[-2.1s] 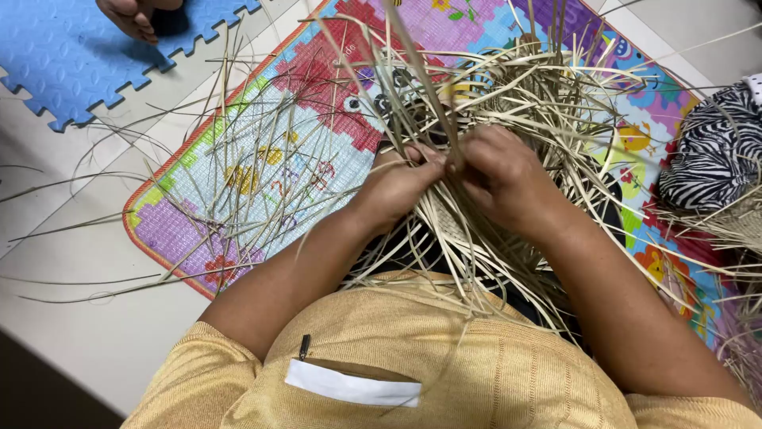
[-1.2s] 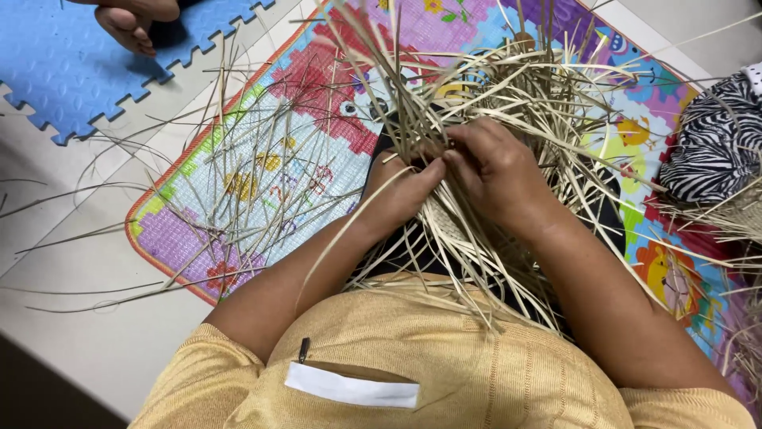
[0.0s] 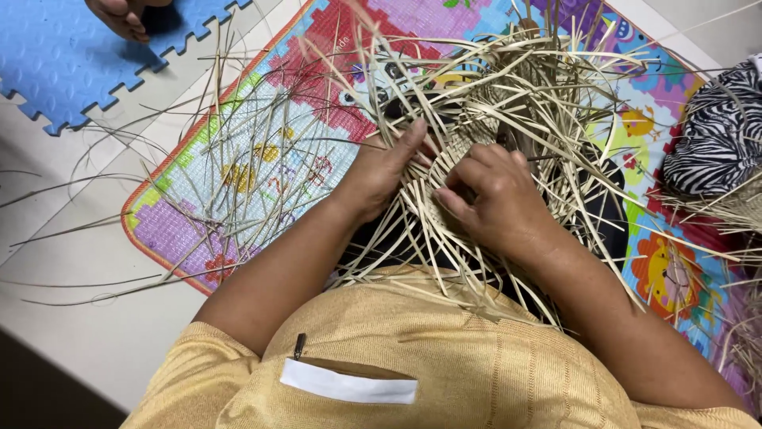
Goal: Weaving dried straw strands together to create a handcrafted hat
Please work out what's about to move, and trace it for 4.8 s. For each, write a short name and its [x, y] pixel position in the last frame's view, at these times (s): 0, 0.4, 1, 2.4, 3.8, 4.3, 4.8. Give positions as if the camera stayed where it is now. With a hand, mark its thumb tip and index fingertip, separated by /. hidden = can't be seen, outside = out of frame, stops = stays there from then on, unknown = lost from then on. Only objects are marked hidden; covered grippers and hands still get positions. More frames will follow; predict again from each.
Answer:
left hand: [429, 117]/[440, 143] [425, 173]/[425, 175] [420, 168]/[423, 172] [427, 168]/[434, 168] [431, 161]/[431, 158] [440, 162]/[437, 169] [441, 156]/[444, 157]
right hand: [438, 192]/[450, 191] [449, 179]/[455, 178] [459, 184]/[462, 159] [432, 187]/[437, 181] [437, 171]/[439, 160] [436, 156]/[430, 149] [444, 152]/[443, 143]

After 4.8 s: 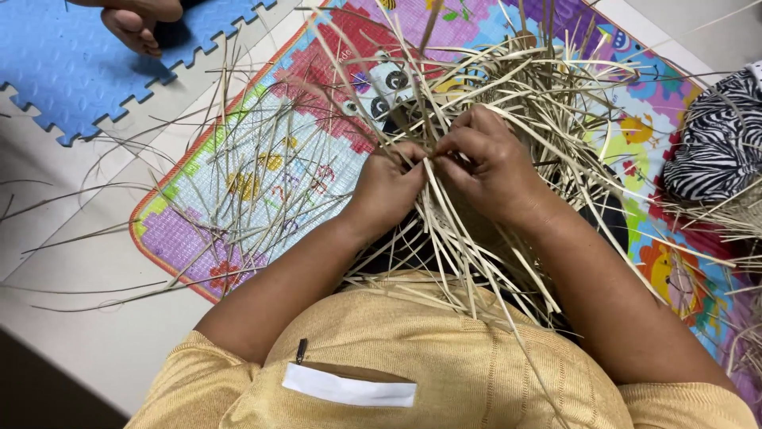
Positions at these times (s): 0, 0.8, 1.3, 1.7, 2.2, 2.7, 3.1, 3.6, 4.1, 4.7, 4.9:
left hand: [436, 163]/[439, 164] [446, 167]/[438, 171] [406, 98]/[423, 136] [410, 191]/[405, 195] [402, 187]/[405, 192] [404, 185]/[411, 187] [410, 182]/[411, 183] [415, 180]/[420, 177] stops
right hand: [438, 159]/[437, 150] [438, 149]/[434, 142] [436, 208]/[444, 208] [430, 202]/[441, 203] [418, 198]/[416, 189] [408, 194]/[409, 179] [419, 201]/[415, 196] [412, 178]/[417, 170] [426, 191]/[425, 192] [430, 178]/[426, 170] [424, 172]/[420, 161]

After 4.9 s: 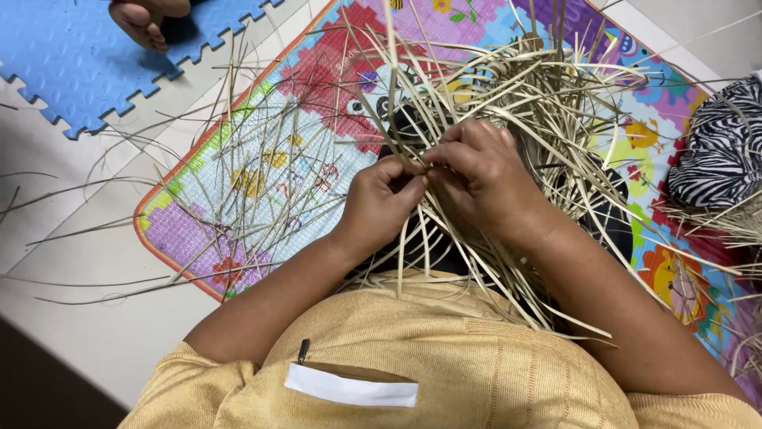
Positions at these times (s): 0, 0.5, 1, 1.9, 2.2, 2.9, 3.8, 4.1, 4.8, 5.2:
partly woven straw hat: [488, 157] [491, 159] [493, 153] [497, 156] [500, 157] [499, 167] [508, 166] [505, 167] [498, 164] [493, 166]
left hand: [427, 177]/[429, 176] [432, 172]/[432, 174] [428, 172]/[428, 176] [446, 164]/[447, 167] [463, 149]/[453, 141] [448, 160]/[440, 149] [453, 151]/[449, 144] [457, 151]/[455, 142] [453, 153]/[441, 149] [451, 153]/[444, 144]
right hand: [433, 172]/[429, 161] [440, 191]/[436, 190] [443, 204]/[445, 189] [452, 208]/[453, 202] [452, 213]/[452, 205] [508, 118]/[494, 105] [462, 160]/[450, 142] [464, 158]/[465, 146] [366, 256]/[363, 254] [470, 163]/[460, 147]

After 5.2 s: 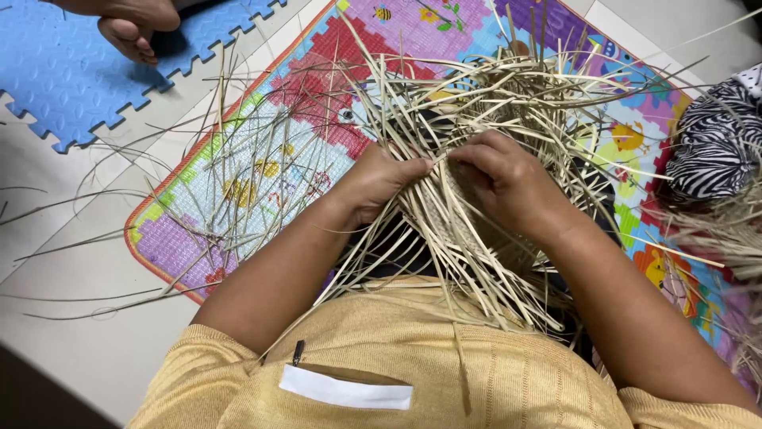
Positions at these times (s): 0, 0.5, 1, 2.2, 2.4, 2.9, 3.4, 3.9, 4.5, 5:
left hand: [441, 159]/[435, 151] [441, 153]/[435, 143] [436, 159]/[434, 153] [439, 167]/[438, 158] [435, 156]/[436, 151] [438, 153]/[432, 157] [443, 157]/[439, 158] [448, 152]/[449, 151] [449, 151]/[441, 153] [447, 143]/[435, 159]
right hand: [460, 169]/[450, 153] [444, 168]/[434, 157] [431, 159]/[428, 150] [444, 159]/[441, 148] [442, 154]/[437, 138] [456, 181]/[452, 172] [463, 127]/[454, 123] [454, 161]/[452, 153] [492, 233]/[480, 245] [436, 238]/[422, 231]

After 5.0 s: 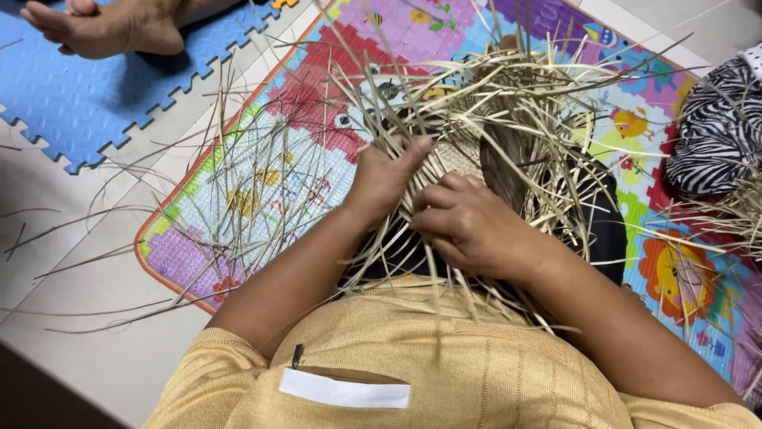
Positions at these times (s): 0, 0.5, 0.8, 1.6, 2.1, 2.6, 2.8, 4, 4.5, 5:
left hand: [433, 142]/[424, 159] [414, 175]/[411, 176] [409, 176]/[410, 175] [407, 175]/[412, 173] [413, 171]/[418, 171] [425, 174]/[424, 165] [414, 174]/[413, 167] [423, 170]/[420, 175] [416, 176]/[411, 168] [424, 151]/[419, 170]
right hand: [426, 236]/[413, 230] [441, 212]/[421, 203] [438, 182]/[433, 168] [422, 173]/[415, 166] [424, 197]/[420, 186] [413, 169]/[412, 153] [426, 178]/[416, 157] [431, 167]/[426, 156] [414, 152]/[405, 147] [446, 202]/[433, 195]

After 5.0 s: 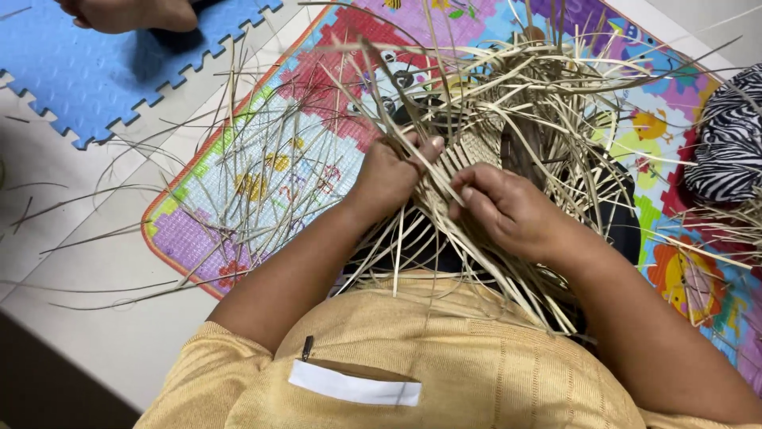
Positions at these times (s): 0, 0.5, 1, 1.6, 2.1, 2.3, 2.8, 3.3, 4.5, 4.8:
left hand: [441, 142]/[434, 161] [419, 172]/[411, 181] [401, 175]/[405, 180] [402, 179]/[407, 184] [406, 177]/[410, 178] [403, 181]/[409, 182] [407, 177]/[414, 177] [418, 178]/[421, 173] [420, 171]/[419, 177] [425, 168]/[427, 172]
right hand: [463, 195]/[449, 188] [453, 201]/[460, 208] [446, 192]/[453, 191] [448, 198]/[451, 188] [409, 177]/[407, 166] [405, 184]/[408, 179] [413, 201]/[415, 191] [415, 173]/[418, 164] [433, 167]/[429, 155] [439, 172]/[425, 169]

